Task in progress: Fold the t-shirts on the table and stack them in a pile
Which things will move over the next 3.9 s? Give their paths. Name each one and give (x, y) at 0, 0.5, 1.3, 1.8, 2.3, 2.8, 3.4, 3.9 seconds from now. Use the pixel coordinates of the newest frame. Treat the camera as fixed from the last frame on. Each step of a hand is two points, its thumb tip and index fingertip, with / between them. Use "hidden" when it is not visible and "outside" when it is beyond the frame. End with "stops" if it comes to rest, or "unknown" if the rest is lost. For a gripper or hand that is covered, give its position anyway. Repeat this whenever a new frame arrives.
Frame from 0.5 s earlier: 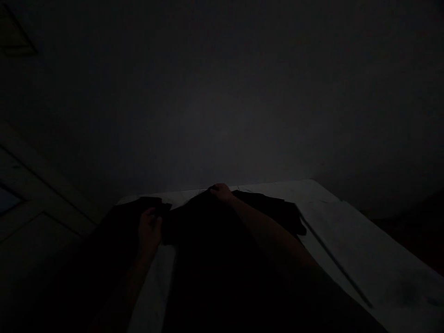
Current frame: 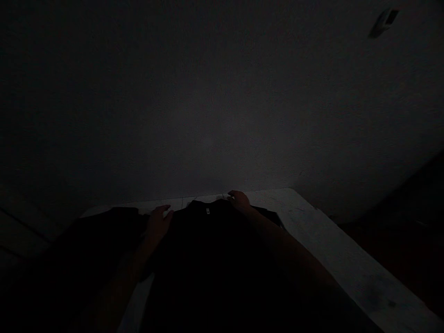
black t-shirt: (219, 264) (209, 252) (213, 254) (208, 256) (216, 279) (216, 281) (205, 278) (216, 255)
left hand: (170, 212)/(168, 207) (178, 201)/(177, 202) (156, 206)/(157, 210) (146, 216)/(143, 220) (147, 245)/(143, 254) (134, 238)/(136, 238) (154, 229)/(159, 220) (195, 223)/(192, 212)
right hand: (226, 197)/(226, 194) (228, 200)/(229, 198) (226, 198)/(231, 196) (222, 199)/(222, 194) outside outside (237, 232)/(231, 230) (244, 223)/(252, 205)

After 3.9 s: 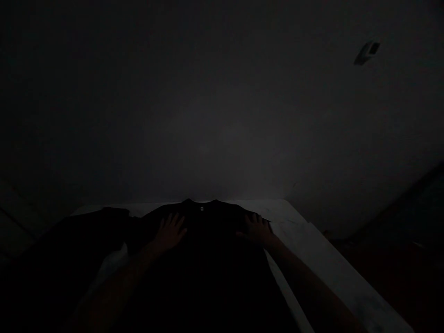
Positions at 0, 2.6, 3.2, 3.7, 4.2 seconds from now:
black t-shirt: (205, 264) (196, 275) (200, 279) (194, 290) (193, 265)
right hand: (236, 231)/(245, 214) (112, 239)/(129, 226) (137, 222)/(136, 220) (246, 278)/(243, 257) (272, 303)/(268, 287)

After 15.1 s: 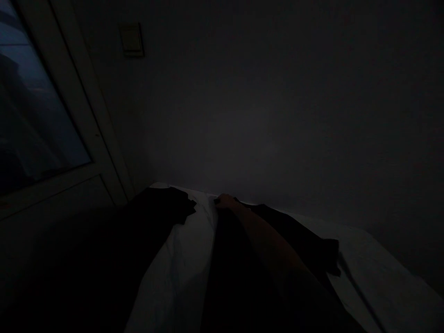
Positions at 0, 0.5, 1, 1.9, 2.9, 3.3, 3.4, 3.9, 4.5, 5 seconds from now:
black t-shirt: (260, 264) (262, 266) (259, 255) (259, 255) (261, 261) (264, 267) (263, 267) (261, 266) (261, 266) (265, 262)
right hand: (215, 207)/(217, 205) (228, 209)/(229, 208) (239, 218)/(235, 212) (243, 215)/(243, 212) (238, 227)/(244, 213) (239, 236)/(246, 218) (240, 240)/(247, 220) (251, 220)/(253, 222) (252, 222)/(253, 217) (225, 206)/(223, 203)

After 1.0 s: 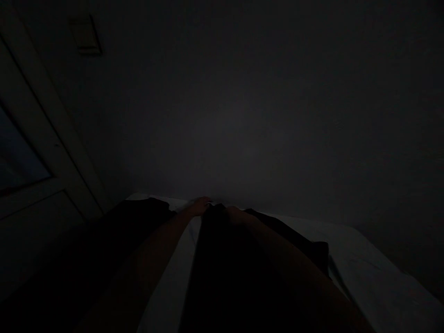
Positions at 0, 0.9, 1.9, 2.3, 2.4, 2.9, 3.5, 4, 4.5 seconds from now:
black t-shirt: (246, 268) (247, 268) (248, 277) (252, 283) (251, 282) (249, 282) (249, 283) (251, 278) (250, 276)
left hand: (208, 206)/(213, 203) (214, 209)/(211, 208) (217, 221)/(214, 211) (218, 221)/(214, 210) (218, 220)/(214, 209) (219, 237)/(218, 225) (216, 240)/(214, 227) (211, 307)/(213, 278) (189, 274)/(190, 282)
right hand: (224, 227)/(220, 221) (227, 225)/(228, 222) (221, 239)/(229, 221) (223, 250)/(231, 227) (225, 254)/(232, 229) (237, 229)/(239, 231) (238, 231)/(239, 225) (209, 216)/(207, 212) (208, 205)/(209, 205)

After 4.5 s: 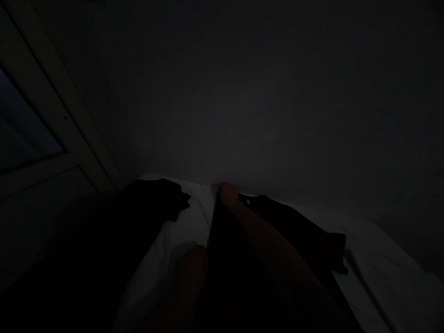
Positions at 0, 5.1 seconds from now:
black t-shirt: (264, 259) (250, 291)
left hand: (204, 254)/(204, 260) (265, 217)/(268, 216)
right hand: (220, 189)/(221, 190) outside

